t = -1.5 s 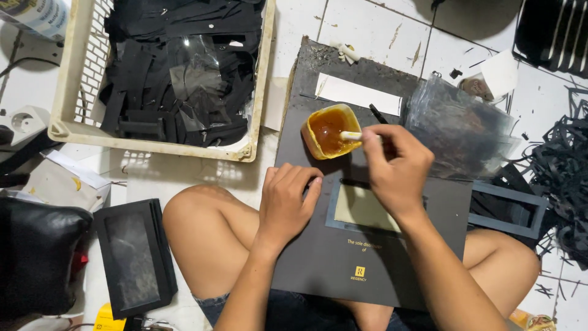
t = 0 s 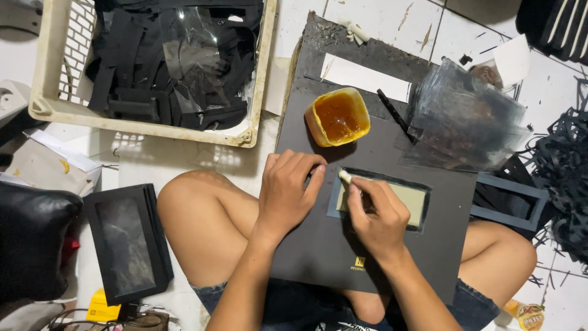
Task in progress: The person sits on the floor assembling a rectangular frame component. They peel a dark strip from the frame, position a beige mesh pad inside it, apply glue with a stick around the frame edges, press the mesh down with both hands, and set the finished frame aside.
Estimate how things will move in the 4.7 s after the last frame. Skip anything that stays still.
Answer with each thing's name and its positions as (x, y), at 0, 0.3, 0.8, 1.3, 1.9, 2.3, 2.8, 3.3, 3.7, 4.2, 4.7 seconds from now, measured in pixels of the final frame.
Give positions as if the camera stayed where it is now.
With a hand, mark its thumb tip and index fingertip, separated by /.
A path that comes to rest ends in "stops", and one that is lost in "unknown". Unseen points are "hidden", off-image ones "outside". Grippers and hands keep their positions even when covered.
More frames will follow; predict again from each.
white glue applicator stick: (350, 181) (348, 177) (343, 198) (340, 219) (350, 223) (333, 222) (331, 223) (331, 223) (343, 177) (369, 182) (428, 201)
right hand: (353, 184)/(351, 178) (353, 180)/(351, 176) (345, 199)/(343, 195) (343, 228)/(341, 220) (353, 235)/(353, 225) (334, 235)/(337, 225) (331, 235)/(335, 225) (334, 233)/(337, 223) (349, 182)/(348, 176) (376, 189)/(376, 182) (435, 207)/(436, 201)

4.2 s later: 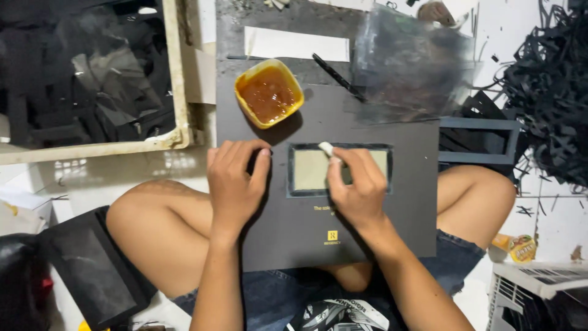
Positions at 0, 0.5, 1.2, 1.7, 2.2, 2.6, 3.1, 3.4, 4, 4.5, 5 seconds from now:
white glue applicator stick: (330, 152) (400, 157) (417, 203) (331, 117) (301, 85) stops
clear plastic sheet: hidden hidden hidden hidden hidden hidden hidden hidden hidden (400, 99) (451, 154)
clear plastic sheet: hidden hidden hidden hidden hidden hidden hidden hidden hidden (404, 99) (456, 154)
left hand: (267, 150)/(270, 150) (270, 148)/(273, 148) (270, 149)/(273, 150) (263, 149)/(266, 151) (267, 150)/(269, 149) (277, 154)/(282, 136) (280, 148)/(282, 139) (282, 154)/(287, 143) (386, 132)/(384, 102) (385, 134)/(382, 99) (418, 159)/(418, 150)
right hand: (336, 158)/(332, 151) (404, 162)/(403, 156) (428, 208)/(423, 201) (335, 133)/(341, 125) (345, 128)/(341, 125) (401, 159)/(404, 141) (390, 153)/(384, 142) (411, 145)/(405, 144) (442, 112)/(454, 97) (430, 119)/(434, 115) (483, 176)/(483, 168)

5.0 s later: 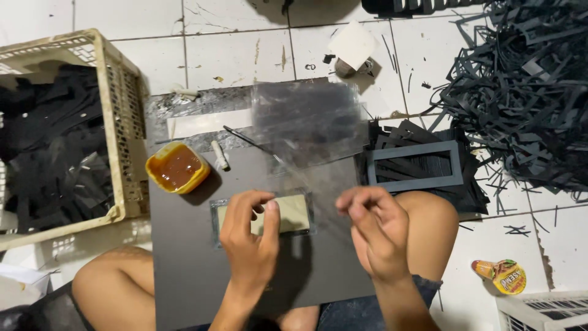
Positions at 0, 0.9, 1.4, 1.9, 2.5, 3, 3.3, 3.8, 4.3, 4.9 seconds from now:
clear plastic sheet: (317, 195) outside outside outside outside (180, 298) (209, 294) (191, 297) (154, 290) (253, 256)
clear plastic sheet: (317, 195) outside outside (284, 329) (305, 246) (309, 141) (300, 144) (300, 144) hidden hidden
left hand: (273, 206)/(271, 198) (254, 322)/(260, 314) outside outside outside (128, 298)/(121, 293) (178, 278)/(172, 272) (130, 296)/(131, 277) outside/(74, 328) (197, 271)/(192, 264)
right hand: (355, 211)/(354, 204) (298, 329)/outside outside (323, 322)/(313, 328) (388, 214)/(377, 227) (360, 117)/(359, 119) (370, 158)/(371, 148) (294, 250)/(260, 244) (219, 264)/(194, 267) (309, 247)/(311, 238)

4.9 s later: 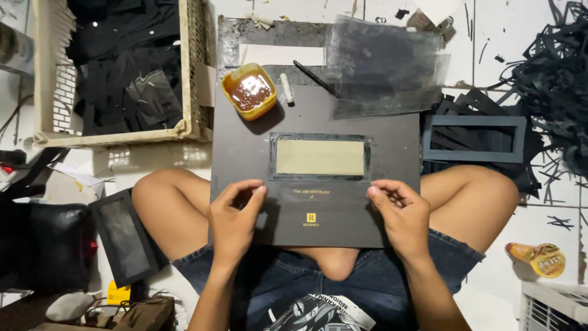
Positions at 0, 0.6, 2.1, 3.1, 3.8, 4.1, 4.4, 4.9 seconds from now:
clear plastic sheet: (318, 188) (323, 162) (320, 163) (321, 163) (321, 163) (316, 162) stops
left hand: (266, 191)/(262, 184) (273, 170)/(270, 158) (275, 167)/(269, 165) (275, 166)/(273, 165) (272, 168)/(276, 158) (256, 151)/(256, 142) (266, 145)/(261, 142) (267, 142)/(263, 143)
right hand: (371, 191)/(374, 184) (375, 170)/(374, 170) (370, 169)/(375, 177) (369, 167)/(375, 177) (372, 167)/(362, 161) (346, 164)/(337, 152) (279, 162)/(267, 152) (271, 191)/(260, 178)

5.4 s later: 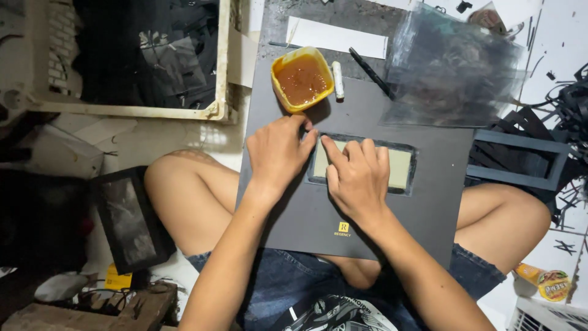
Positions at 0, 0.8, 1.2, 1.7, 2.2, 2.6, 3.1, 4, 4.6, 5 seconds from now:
left hand: (312, 134)/(305, 133) (311, 128)/(308, 126) (340, 169)/(349, 140) (343, 171)/(351, 142) (343, 172)/(353, 139) (356, 172)/(352, 142) (360, 175)/(355, 143) (393, 175)/(407, 156) (385, 182)/(407, 157) (386, 183)/(406, 157)
right hand: (336, 157)/(320, 137) (369, 165)/(373, 138) (362, 172)/(365, 141) (400, 177)/(401, 150) (388, 169)/(384, 146) (399, 170)/(396, 147) (418, 181)/(421, 151) (404, 199)/(405, 173) (401, 207)/(397, 188) (402, 205)/(396, 192)

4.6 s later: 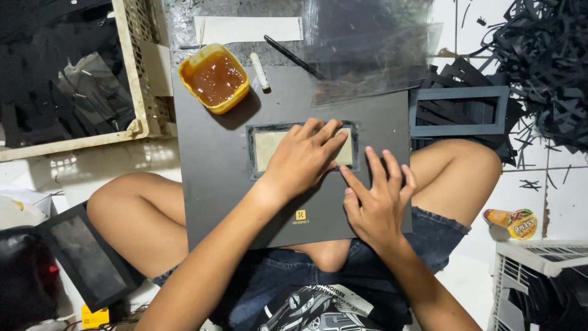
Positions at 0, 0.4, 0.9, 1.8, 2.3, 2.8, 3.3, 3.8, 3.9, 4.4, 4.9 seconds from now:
dark rectangular frame: (303, 149) (303, 149) (303, 149) (303, 149) (303, 149) (303, 149) (303, 149) (316, 149) (317, 155) (326, 199) (311, 200)
clear plastic sheet: (303, 149) (303, 149) (303, 149) (303, 149) (303, 149) (303, 149) (303, 149) (316, 149) (317, 155) (326, 199) (311, 200)
left hand: (331, 164)/(345, 134) (332, 164)/(344, 134) (315, 156)/(331, 156) (302, 142)/(337, 145) (303, 137)/(338, 135) (270, 140)/(268, 112) (268, 141)/(263, 130) (277, 160)/(279, 149) (287, 179)/(290, 166) (287, 205)/(288, 195) (269, 209)/(269, 185)
right hand: (349, 185)/(341, 167) (350, 183)/(342, 171) (346, 178)/(342, 168) (277, 188)/(272, 176) (264, 191)/(256, 179) (381, 158)/(385, 135) (379, 138)/(380, 114) (383, 140)/(386, 117) (386, 142)/(389, 118) (386, 184)/(383, 147) (358, 193)/(354, 178)

